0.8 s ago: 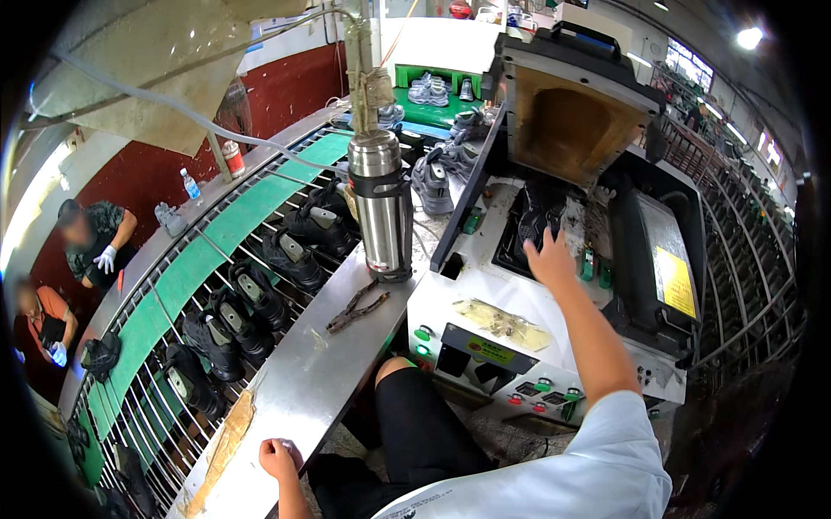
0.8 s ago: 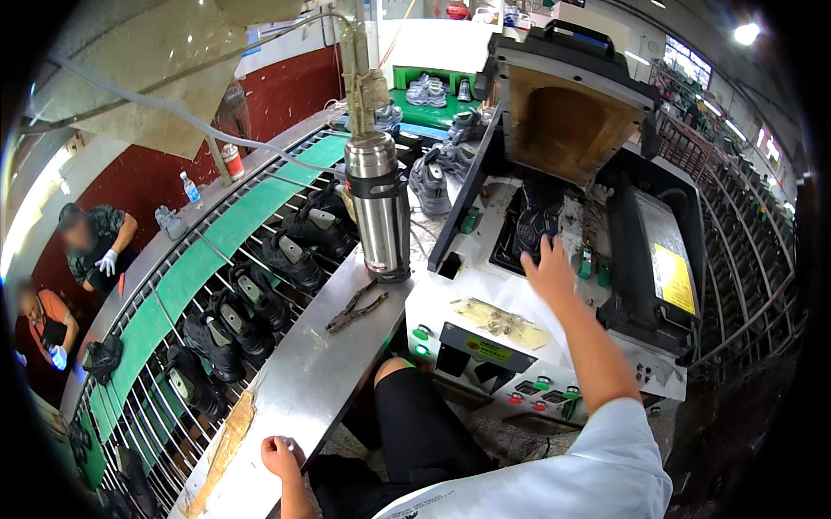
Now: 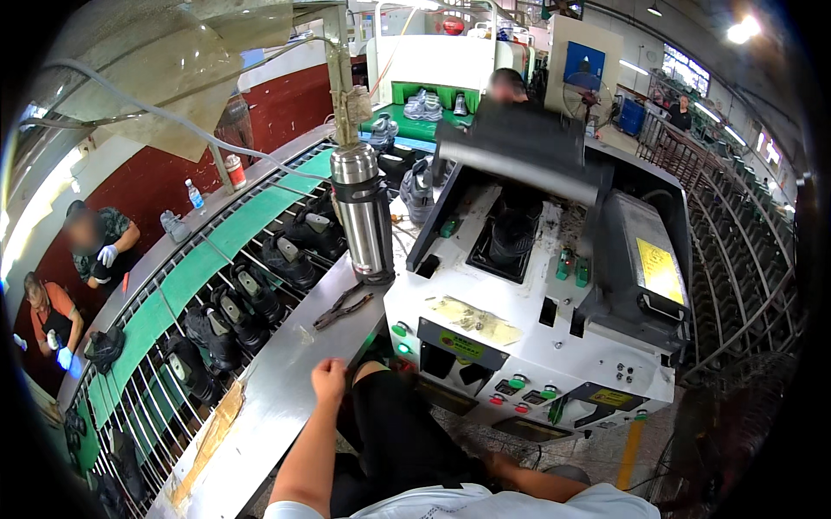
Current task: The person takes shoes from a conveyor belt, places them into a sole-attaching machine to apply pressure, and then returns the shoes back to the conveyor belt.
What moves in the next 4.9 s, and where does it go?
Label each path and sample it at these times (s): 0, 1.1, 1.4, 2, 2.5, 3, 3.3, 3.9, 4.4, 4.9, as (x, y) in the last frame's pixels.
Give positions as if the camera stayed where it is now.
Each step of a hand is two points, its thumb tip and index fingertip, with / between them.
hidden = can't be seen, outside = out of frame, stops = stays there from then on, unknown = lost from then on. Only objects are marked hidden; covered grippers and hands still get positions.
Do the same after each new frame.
black shoe on a green last: hidden (642, 286) (639, 263) (656, 263) (658, 341) (292, 410) (210, 483) (189, 429) (174, 388) (180, 397)
left hand: (338, 361)/(341, 362) (301, 380)/(301, 385) (303, 381)/(302, 386) (299, 383)/(299, 388) (307, 392)/(307, 393) (250, 467)/(276, 420) (217, 502)/(194, 490) (192, 438)/(176, 439) (191, 405)/(170, 404) (152, 406)/(157, 408)
right hand: (482, 454)/(485, 457) (588, 364)/(591, 361) (629, 272)/(656, 257) (640, 286)/(669, 279) (615, 355)/(637, 359) (361, 463)/(349, 418) (344, 473)/(330, 451) (336, 422)/(334, 416) (256, 395)/(252, 388) (270, 404)/(268, 400)

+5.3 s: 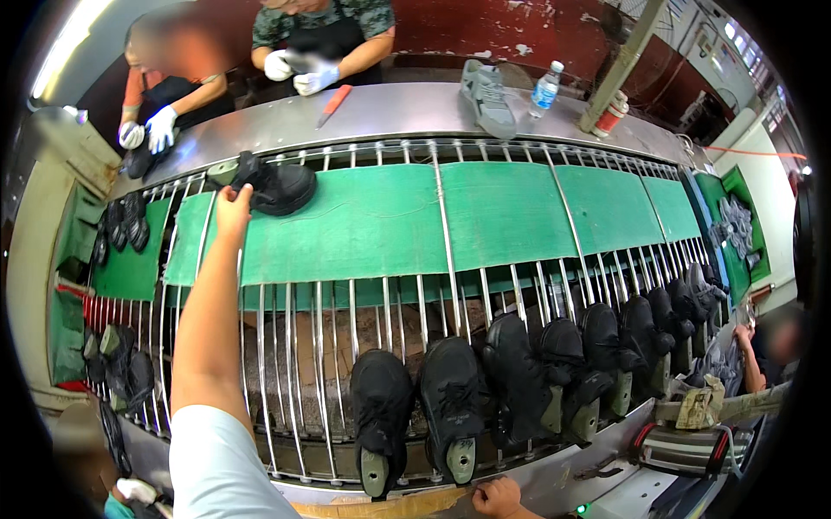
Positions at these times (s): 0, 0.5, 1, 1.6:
black shoe on a green last: (266, 186) (266, 190) (261, 421) outside
left hand: (248, 185)/(232, 186) (247, 178)/(246, 186) (177, 403)/(178, 393) outside
right hand: (477, 492)/(481, 489) (471, 496)/(475, 492) (469, 489)/(472, 485) outside

